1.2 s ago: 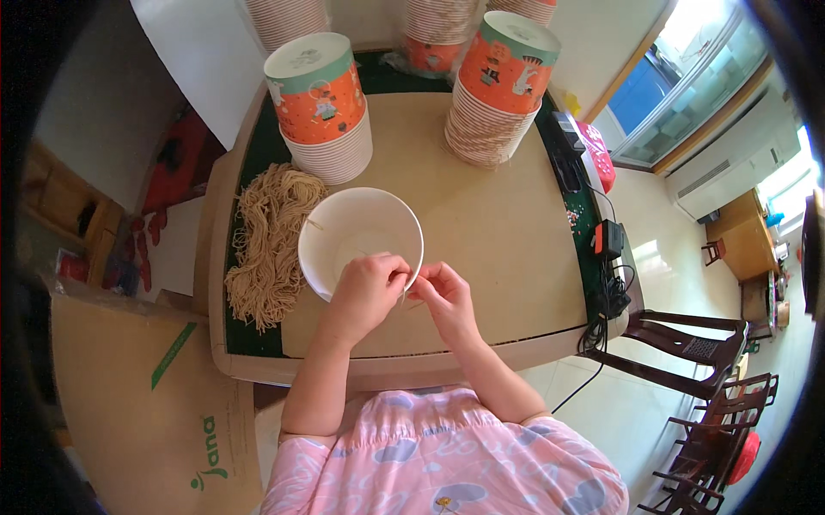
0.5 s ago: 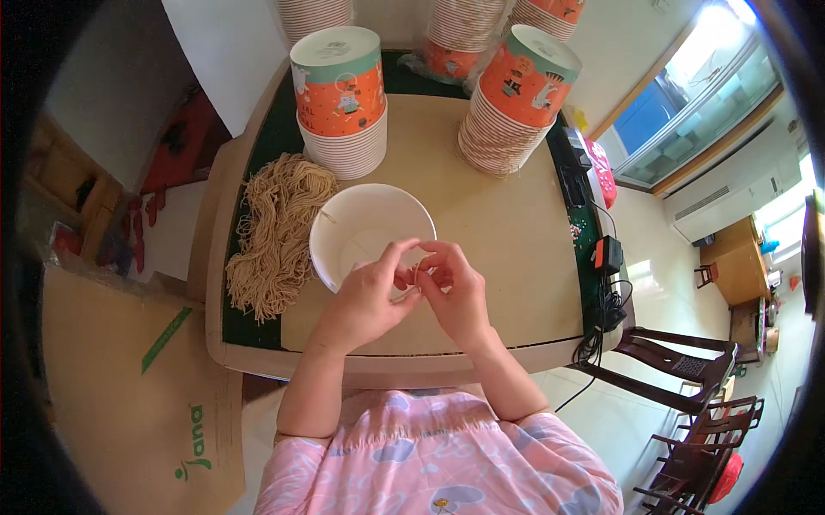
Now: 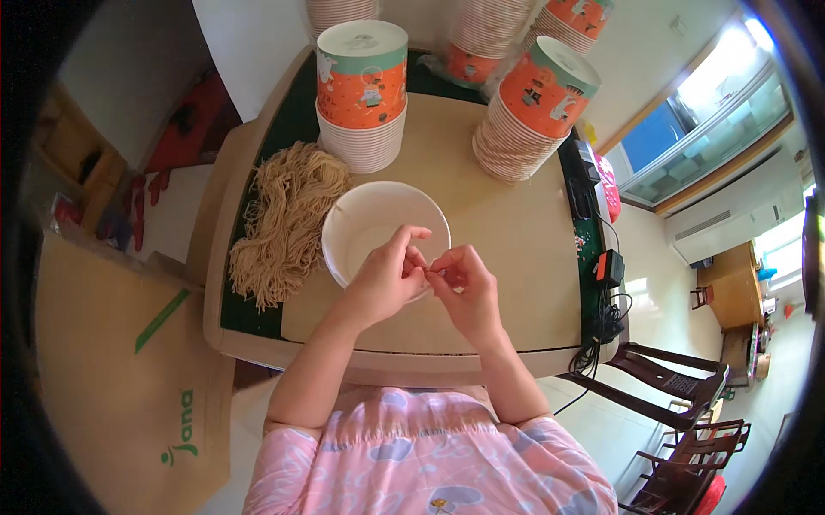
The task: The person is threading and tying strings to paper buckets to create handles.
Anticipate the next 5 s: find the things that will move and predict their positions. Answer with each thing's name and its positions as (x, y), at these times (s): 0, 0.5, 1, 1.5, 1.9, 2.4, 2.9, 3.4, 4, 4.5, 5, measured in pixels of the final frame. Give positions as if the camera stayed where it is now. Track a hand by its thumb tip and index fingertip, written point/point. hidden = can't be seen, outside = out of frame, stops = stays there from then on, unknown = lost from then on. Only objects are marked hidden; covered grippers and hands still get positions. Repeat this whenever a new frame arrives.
tan handle string: (347, 221) (351, 227) (351, 237) (350, 240) (346, 226) (329, 227) (365, 249) (358, 248) (356, 243) (348, 233) (351, 236)
left hand: (420, 272)/(427, 240) (430, 271)/(428, 264) (427, 264)/(424, 262) (425, 256)/(421, 260) (431, 256)/(417, 278) (431, 271)/(428, 275) (435, 293)/(436, 290) (429, 286)/(428, 281) (425, 281)/(424, 277) (416, 280)/(413, 276) (405, 276)/(404, 268)
right hand: (431, 273)/(441, 266) (436, 267)/(436, 260) (439, 262)/(441, 249) (444, 261)/(450, 260) (421, 280)/(424, 275) (440, 276)/(440, 275) (445, 275)/(441, 280) (439, 284)/(437, 281) (437, 282)/(436, 280) (432, 285)/(434, 274) (425, 285)/(427, 264)

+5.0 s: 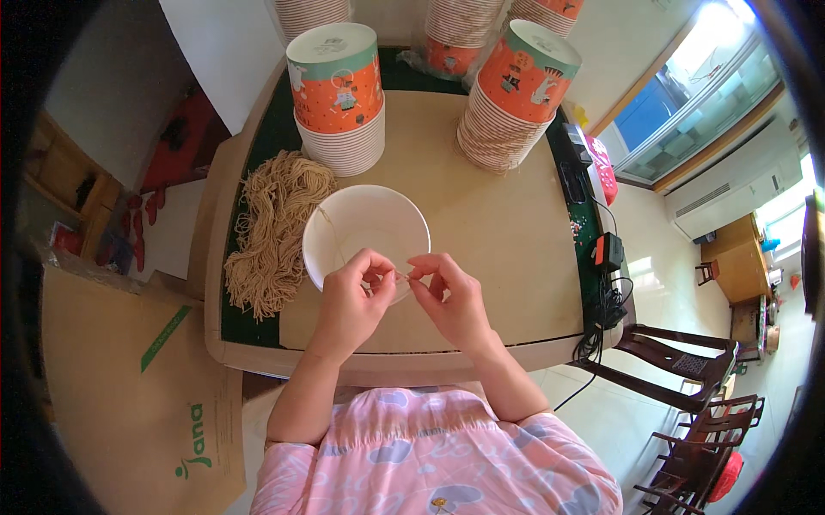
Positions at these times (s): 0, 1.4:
tan handle string: (336, 241) (335, 223)
right hand: (415, 284)/(414, 262) (410, 285)/(413, 280)

